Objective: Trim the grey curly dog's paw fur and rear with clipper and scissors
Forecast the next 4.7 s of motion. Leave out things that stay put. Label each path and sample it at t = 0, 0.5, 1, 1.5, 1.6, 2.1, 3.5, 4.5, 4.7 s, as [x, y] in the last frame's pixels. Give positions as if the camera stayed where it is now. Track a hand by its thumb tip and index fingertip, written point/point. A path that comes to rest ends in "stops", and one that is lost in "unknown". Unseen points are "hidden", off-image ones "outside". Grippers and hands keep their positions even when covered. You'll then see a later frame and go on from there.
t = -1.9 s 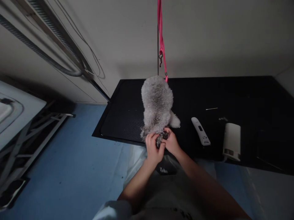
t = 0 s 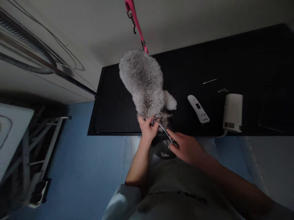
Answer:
grey curly dog: [146, 89] [149, 92] [146, 96] stops
metal grooming scissors: [168, 136] [181, 121] [159, 110] [165, 133] [165, 133] [166, 133] [166, 134] stops
left hand: [158, 120]/[154, 117] [161, 115]/[159, 110] [152, 116]/[151, 114] [156, 121]/[154, 117] [157, 121]/[155, 117] stops
right hand: [172, 143]/[165, 130] [176, 129]/[175, 124] [152, 113]/[152, 116] [170, 141]/[163, 129] [169, 140]/[162, 128] [170, 140]/[162, 130] [171, 141]/[165, 129] [170, 141]/[164, 130] [170, 142]/[163, 132]

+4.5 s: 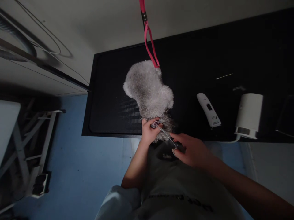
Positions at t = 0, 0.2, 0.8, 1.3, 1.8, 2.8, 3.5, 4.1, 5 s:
metal grooming scissors: [170, 139] [170, 140] [173, 138] [174, 124] [164, 128] [171, 146] stops
right hand: [175, 148]/[168, 134] [176, 149]/[167, 137] [180, 148]/[170, 136] [179, 139]/[174, 126] [165, 139]/[165, 131] [177, 157]/[168, 143] [177, 156]/[170, 142] [172, 153]/[168, 142] [172, 156]/[166, 144]

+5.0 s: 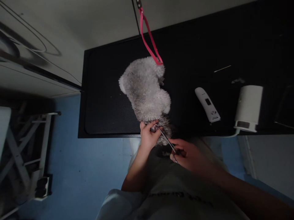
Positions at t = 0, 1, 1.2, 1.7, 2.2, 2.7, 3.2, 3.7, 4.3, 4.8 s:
metal grooming scissors: [170, 144] [169, 143] [174, 139] [168, 129] [169, 127] [169, 128] [173, 140] [169, 142] [168, 146] [169, 146]
right hand: [171, 154]/[165, 142] [171, 154]/[164, 141] [181, 146]/[171, 136] [184, 135]/[172, 131] [183, 131]/[173, 128] [185, 132]/[173, 128] [182, 149]/[171, 138] [170, 152]/[166, 140] [170, 156]/[164, 141] [167, 156]/[161, 140]

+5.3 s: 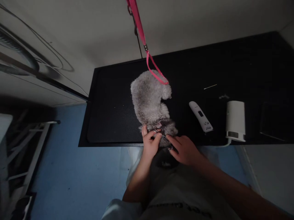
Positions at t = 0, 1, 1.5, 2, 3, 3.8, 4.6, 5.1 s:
grey curly dog: [150, 104] [165, 88] [165, 97] [164, 104] [154, 102] [157, 102] [153, 103] [154, 98]
metal grooming scissors: [168, 143] [229, 128] [218, 118] hidden hidden hidden [177, 124] [181, 124]
left hand: [159, 133]/[160, 133] [186, 94]/[194, 100] [169, 116]/[166, 111] [190, 127]/[193, 132] [140, 129]/[137, 126] [162, 137]/[152, 120] unknown
right hand: [171, 146]/[166, 135] [234, 117]/[218, 126] [204, 114]/[191, 115] unknown

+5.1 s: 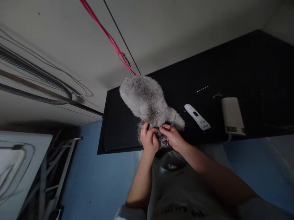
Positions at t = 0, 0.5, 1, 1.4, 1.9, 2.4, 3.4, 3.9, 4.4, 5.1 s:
metal grooming scissors: [172, 123] [179, 142] [170, 151] [171, 154] [171, 154] [172, 155] [176, 151] [176, 152] [176, 139] [169, 128]
left hand: [152, 133]/[155, 130] [161, 133]/[157, 127] [162, 134]/[157, 128] [162, 134]/[158, 129] [162, 135]/[158, 130] [163, 135]/[158, 131] [164, 135]/[160, 131] [164, 136]/[159, 131] [160, 132]/[155, 128] [162, 133]/[156, 126]
right hand: [158, 127]/[160, 131] [172, 151]/[171, 138] [173, 163]/[168, 148] [172, 165]/[172, 164] [171, 166]/[168, 158] [170, 168]/[170, 164] [180, 161]/[177, 144] [181, 162]/[176, 147] [174, 149]/[172, 143] [161, 128]/[161, 131]

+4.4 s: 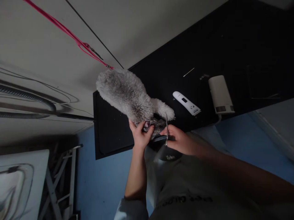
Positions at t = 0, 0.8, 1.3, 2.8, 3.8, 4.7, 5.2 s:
metal grooming scissors: [167, 130] [159, 120] [157, 124] [160, 127] hidden [154, 141] [153, 139]
left hand: [152, 126]/[146, 122] [153, 126]/[146, 120] [154, 127]/[147, 121] [155, 129]/[149, 121] [148, 145]/[148, 131] [144, 121]/[140, 117] [147, 123]/[143, 118]
right hand: [166, 141]/[163, 135] [151, 122]/[152, 124] [151, 123]/[153, 125] [154, 124]/[154, 126] [142, 138]/[142, 132] [153, 152]/[152, 148] [150, 146]/[152, 144]

